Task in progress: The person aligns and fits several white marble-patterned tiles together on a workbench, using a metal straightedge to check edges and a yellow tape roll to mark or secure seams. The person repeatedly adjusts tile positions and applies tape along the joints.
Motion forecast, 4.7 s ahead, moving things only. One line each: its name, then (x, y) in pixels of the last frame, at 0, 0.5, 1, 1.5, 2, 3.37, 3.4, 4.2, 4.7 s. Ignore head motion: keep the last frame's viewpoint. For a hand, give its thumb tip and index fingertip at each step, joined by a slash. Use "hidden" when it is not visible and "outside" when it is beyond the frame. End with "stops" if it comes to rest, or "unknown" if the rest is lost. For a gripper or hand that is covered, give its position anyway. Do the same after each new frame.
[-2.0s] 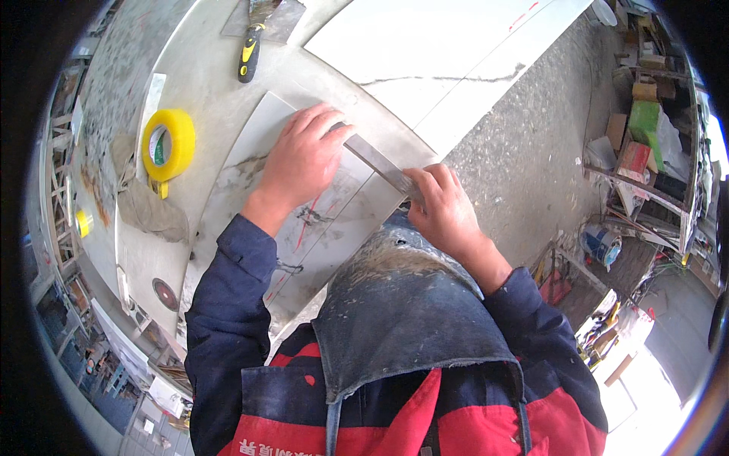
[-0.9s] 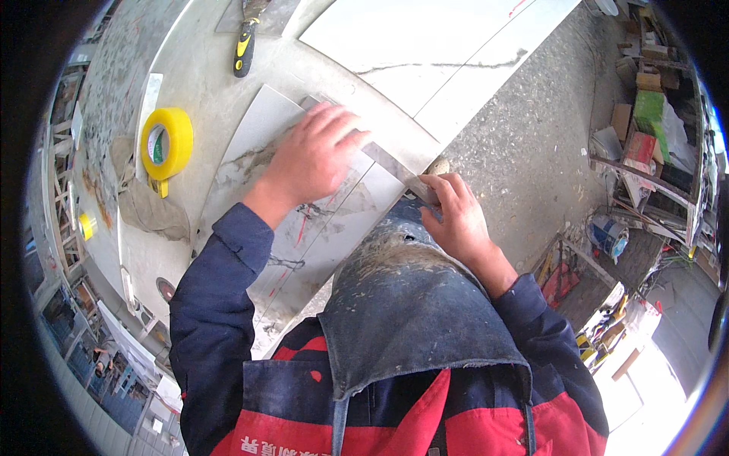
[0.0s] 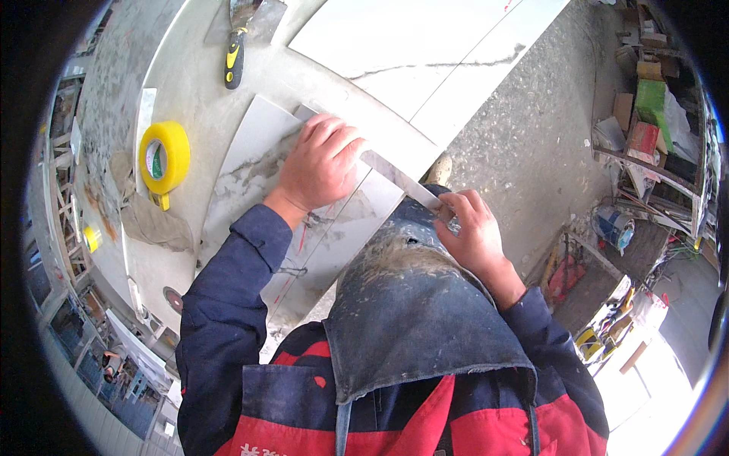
long narrow gray straightedge strip: (374, 160) (361, 150) (362, 149) (345, 30) (373, 138) (380, 122) stops
left hand: (353, 157)/(363, 140) (338, 144)/(351, 131) (335, 144)/(351, 128) (335, 98)/(335, 63) (380, 137)/(382, 141) (358, 116)/(377, 66) (358, 117)/(376, 67) (363, 122)/(379, 73) (364, 122)/(379, 73)
right hand: (442, 223)/(443, 198) (434, 217)/(436, 195) (438, 216)/(439, 194) (498, 185)/(529, 121) (441, 216)/(442, 210) (434, 170)/(428, 186) (435, 172)/(431, 185) (399, 141)/(415, 87) (407, 148)/(422, 95)

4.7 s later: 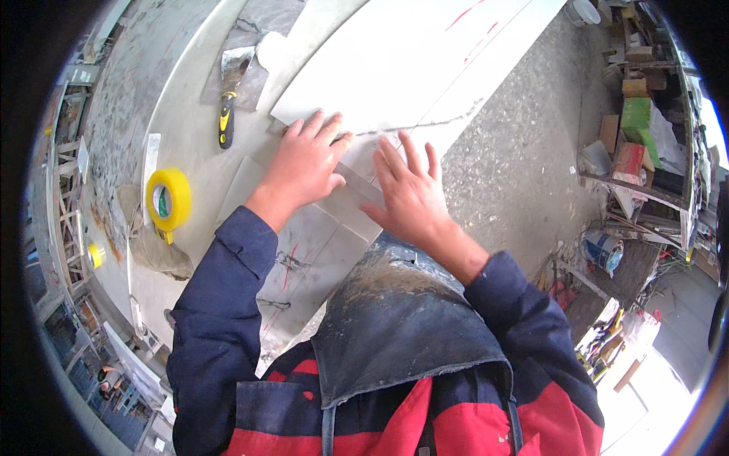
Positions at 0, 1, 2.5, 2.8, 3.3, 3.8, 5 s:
long narrow gray straightedge strip: (352, 179) (237, 210) (198, 219) stops
thick yellow tape roll: (167, 199) (167, 199) (334, 287) (445, 332) (453, 367) (393, 402) outside
left hand: (338, 180)/(350, 136) (243, 219)/(239, 205) (350, 346)/(347, 338) (406, 391)/(358, 396) (436, 396)/(431, 391) (388, 410)/(368, 408) outside
right hand: (373, 204)/(386, 155) (422, 220)/(418, 214) (391, 331)/(367, 284) (472, 354)/(472, 328) (498, 379)/(470, 361) (419, 395)/(401, 377) (307, 451)/(310, 447)

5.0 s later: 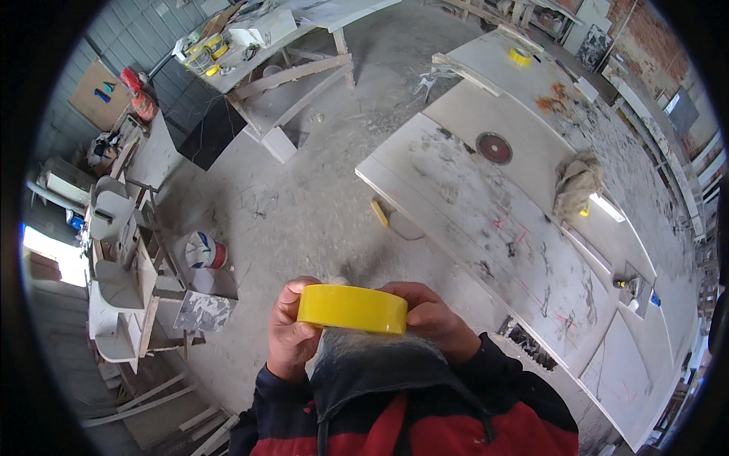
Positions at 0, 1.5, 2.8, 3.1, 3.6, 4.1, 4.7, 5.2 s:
thick yellow tape roll: (352, 310) (345, 38) (506, 76) stops
thin yellow tape roll: (519, 56) (519, 56) (519, 56) (525, 61) (489, 23) (339, 29) (267, 82) (242, 184)
slim dark utility knife: hidden outside (534, 59) (532, 70) (486, 16) (321, 16) (239, 60) (195, 172)
left hand: (316, 329)/(315, 286) (337, 50)/(348, 41) (518, 60)/(529, 59) (522, 71)/(526, 72) (481, 27)/(489, 28) (379, 29)/(388, 40) (287, 73)/(279, 112) (275, 192)/(275, 200)
right hand: (412, 320)/(368, 305) (351, 48)/(352, 53) (492, 72)/(504, 76) (508, 61)/(522, 63) (484, 27)/(490, 34) (313, 42)/(320, 41) (253, 89)/(252, 89) (223, 190)/(225, 194)

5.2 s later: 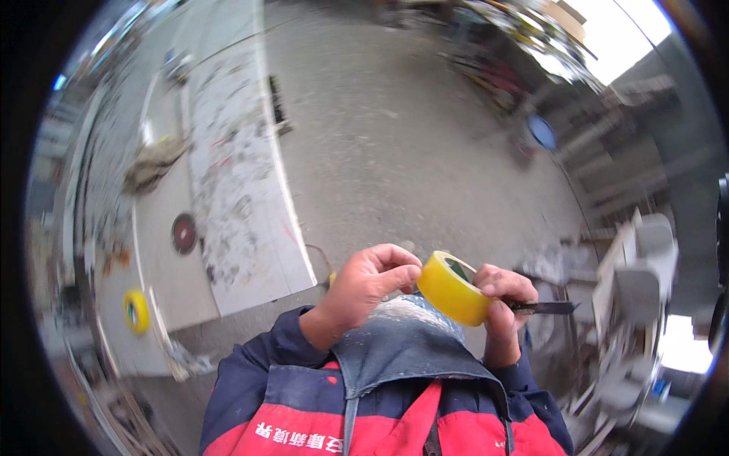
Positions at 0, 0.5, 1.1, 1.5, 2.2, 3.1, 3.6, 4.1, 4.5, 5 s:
thin yellow tape roll: (454, 288) (395, 168) (239, 175) (238, 128) (241, 25) (245, 33) (245, 40) (247, 52) stops
slim dark utility knife: (524, 308) (425, 126) (263, 147) (193, 173) stops
left hand: (413, 272)/(417, 268) (378, 194)/(371, 200) (259, 215)/(251, 216) (260, 148)/(256, 147) (309, 315)/(317, 315) (309, 316)/(320, 315) (322, 330)/(332, 328) (340, 351)/(347, 351) (339, 353)/(346, 353) (317, 331)/(329, 356)
right hand: (486, 303)/(484, 292) (410, 154)/(400, 161) (274, 136)/(260, 147) (253, 139)/(245, 157) (241, 35)/(239, 28) (237, 43)/(240, 33) (241, 49)/(244, 36) (246, 58)/(245, 47) stops

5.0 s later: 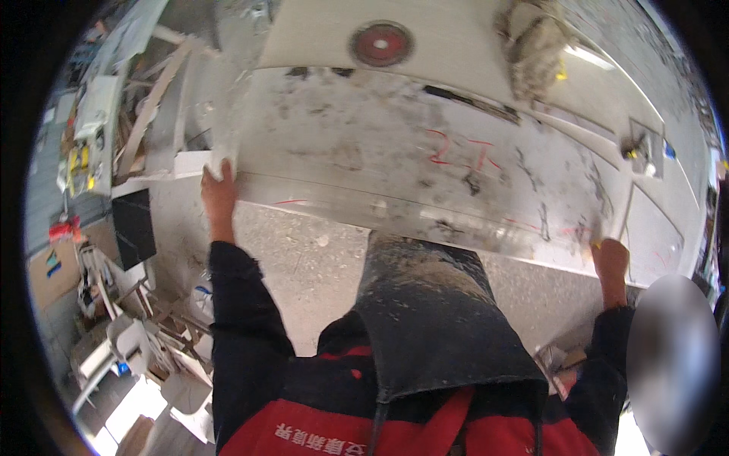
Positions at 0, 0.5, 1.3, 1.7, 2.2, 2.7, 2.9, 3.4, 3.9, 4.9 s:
thin yellow tape roll: (596, 250) (603, 253) (601, 258) (601, 261) (601, 260) (607, 264) (607, 265) (624, 269) (619, 268) (621, 278)
left hand: (233, 161)/(213, 159) (284, 129)/(251, 113) (434, 160)/(413, 126) (550, 205)/(544, 175) (565, 207)/(559, 180) (551, 198)/(543, 172) (558, 204)/(552, 178) (582, 216)/(580, 190) (598, 224)/(598, 198) (609, 279)/(618, 273)
right hand: (592, 245)/(602, 251) (598, 247)/(610, 254) (596, 256)/(603, 256) (604, 263)/(603, 262) (605, 262)/(602, 259) (609, 267)/(608, 266) (610, 268)/(610, 264) (627, 270)/(625, 266) (620, 269)/(621, 265) (532, 156)/(528, 128)

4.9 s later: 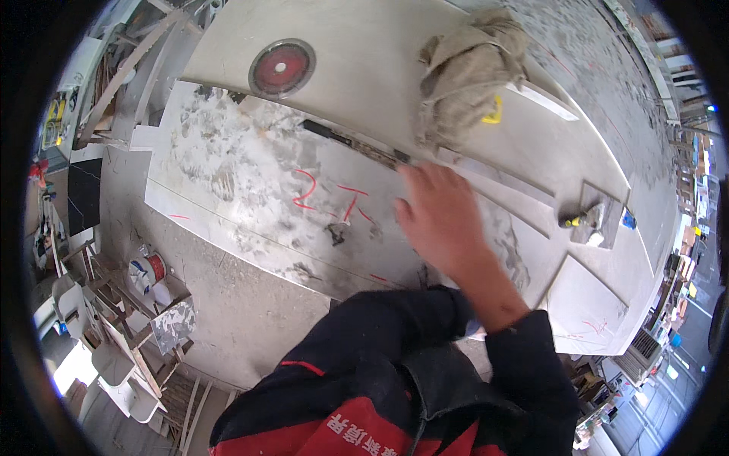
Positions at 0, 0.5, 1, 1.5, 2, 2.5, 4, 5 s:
thin yellow tape roll: (530, 345) (530, 350) (525, 345) (529, 339) (528, 338) (529, 338) (550, 353) (580, 369)
slim dark utility knife: (358, 145) (410, 186) (483, 368) (490, 336) (489, 336) (489, 336) (578, 304) (593, 301)
left hand: (515, 343)/(529, 337) (508, 350)/(520, 346) (515, 341)/(522, 340) (524, 333)/(526, 330) (523, 331)/(525, 327) (523, 331)/(525, 328) (543, 364)/(547, 350) (558, 364)/(560, 359)
right hand: (414, 206)/(415, 174) (415, 223)/(427, 207) (462, 379)/(462, 375) (477, 339)/(475, 343) (476, 342)/(473, 345) (476, 342)/(473, 347) (574, 316)/(576, 308) (586, 380)/(591, 374)

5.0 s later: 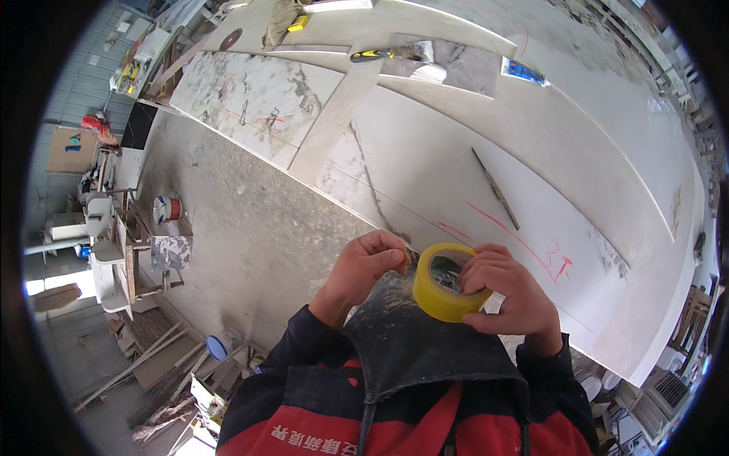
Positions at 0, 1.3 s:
thin yellow tape roll: (451, 283) (528, 303)
left hand: (398, 255)/(404, 249) (297, 153)/(299, 156)
right hand: (470, 316)/(474, 295) (524, 306)/(531, 304)

